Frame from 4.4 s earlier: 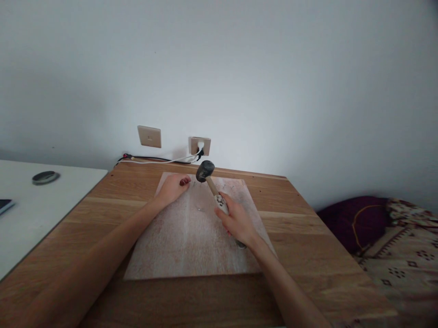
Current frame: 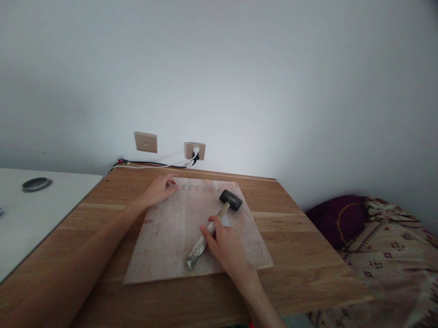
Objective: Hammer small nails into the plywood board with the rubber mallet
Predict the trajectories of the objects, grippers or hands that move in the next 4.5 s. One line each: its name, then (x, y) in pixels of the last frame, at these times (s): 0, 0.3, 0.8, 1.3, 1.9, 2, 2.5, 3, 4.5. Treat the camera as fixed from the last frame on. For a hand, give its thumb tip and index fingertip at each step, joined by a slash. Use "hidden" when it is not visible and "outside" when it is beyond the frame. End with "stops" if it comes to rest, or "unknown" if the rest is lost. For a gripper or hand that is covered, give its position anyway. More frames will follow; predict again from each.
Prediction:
rubber mallet with black head and worn white handle: (215, 224) (215, 224) (215, 224) (291, 221) (276, 218) (264, 216) (218, 223) stops
pale plywood board: (199, 222) (199, 222) (225, 224) (275, 223) (255, 219) (243, 216) (199, 225) stops
left hand: (177, 187)/(176, 180) (169, 187)/(163, 190) (187, 192)/(184, 194) (233, 197)/(230, 190) (224, 197)/(220, 196) (214, 193)/(209, 195) (173, 190)/(164, 193) (178, 189)/(181, 186) (186, 178)/(185, 181)
right hand: (204, 225)/(207, 221) (227, 244)/(225, 230) (256, 244)/(253, 237) (305, 238)/(303, 232) (308, 245)/(308, 239) (298, 246)/(297, 238) (261, 263)/(258, 247) (241, 193)/(237, 194) (213, 187)/(207, 188)

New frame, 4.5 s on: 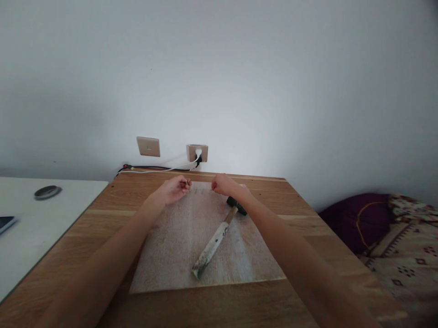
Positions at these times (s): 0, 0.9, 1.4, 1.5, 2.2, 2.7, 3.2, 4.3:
rubber mallet with black head and worn white handle: (223, 229) (223, 229) (223, 229) (223, 229) (234, 240) stops
bunch of small metal nails: (185, 186) (192, 190) (197, 192) (195, 195) (199, 197) (202, 199) hidden hidden
left hand: (189, 181)/(188, 184) (199, 182)/(196, 189) (203, 186)/(202, 187) (203, 190)/(201, 193) (210, 210)/(208, 211) (212, 192)/(210, 198) (214, 216)/(207, 221) (211, 215)/(210, 211)
right hand: (218, 189)/(212, 190) (205, 190)/(200, 191) (202, 187)/(195, 189) (208, 196)/(205, 199) (222, 225)/(219, 228) (227, 208)/(223, 210) (238, 240)/(231, 232) (266, 255)/(264, 240)

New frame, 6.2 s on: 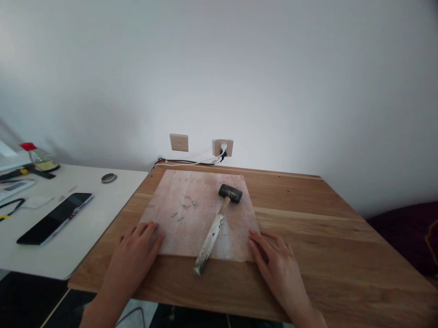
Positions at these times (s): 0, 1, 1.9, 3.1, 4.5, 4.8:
rubber mallet with black head and worn white handle: (218, 221) (265, 232) (293, 235) (295, 234) (281, 209) (280, 209)
pale plywood board: (201, 210) (231, 218) stops
bunch of small metal nails: (185, 206) (238, 209) stops
left hand: (159, 238)/(164, 235) (220, 207)/(221, 211) (227, 195)/(230, 197) (255, 188)/(259, 184) stops
right hand: (253, 244)/(248, 237) (257, 244)/(254, 239) (292, 245)/(288, 226) (293, 243)/(289, 228) (275, 214)/(272, 211) (275, 215)/(271, 209)

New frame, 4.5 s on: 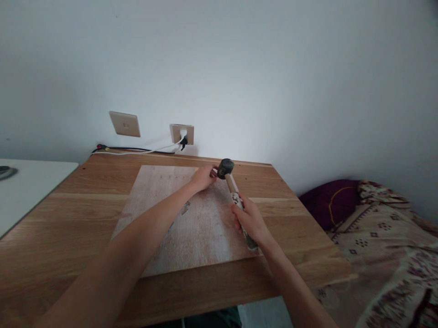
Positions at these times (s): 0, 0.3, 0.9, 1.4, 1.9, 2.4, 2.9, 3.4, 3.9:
rubber mallet with black head and worn white handle: (235, 198) (234, 198) (240, 210) (242, 206) (236, 201) (227, 197) (228, 200) stops
left hand: (215, 179)/(220, 171) (214, 180)/(220, 172) (183, 206)/(187, 205) (208, 177)/(213, 176) (206, 177)/(210, 178) (204, 178)/(210, 172) (182, 207)/(187, 202) (195, 179)/(201, 180) (199, 178)/(203, 178)
right hand: (230, 204)/(229, 200) (230, 204)/(228, 198) (234, 215)/(232, 208) (236, 209)/(233, 203) (230, 207)/(228, 201) (221, 202)/(219, 198) (223, 205)/(221, 198) stops

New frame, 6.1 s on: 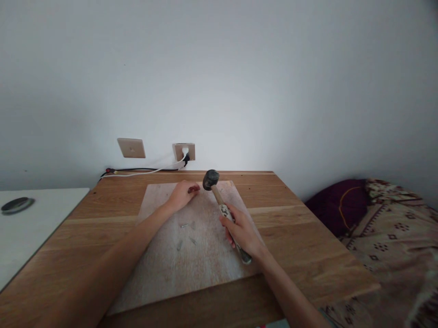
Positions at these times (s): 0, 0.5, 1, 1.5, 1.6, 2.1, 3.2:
rubber mallet with black head and worn white handle: (224, 210) (216, 210) (219, 211) (220, 210) (220, 211) (212, 210) (212, 212)
left hand: (198, 192)/(199, 192) (192, 194)/(195, 187) (190, 217)/(191, 219) (185, 192)/(187, 198) (186, 193)/(188, 198) (188, 193)/(191, 188) (175, 196)/(176, 200)
right hand: (219, 216)/(218, 215) (212, 218)/(210, 215) (214, 218)/(213, 214) (215, 218)/(215, 217) (214, 218)/(214, 216) (207, 218)/(204, 212) (208, 220)/(207, 217)

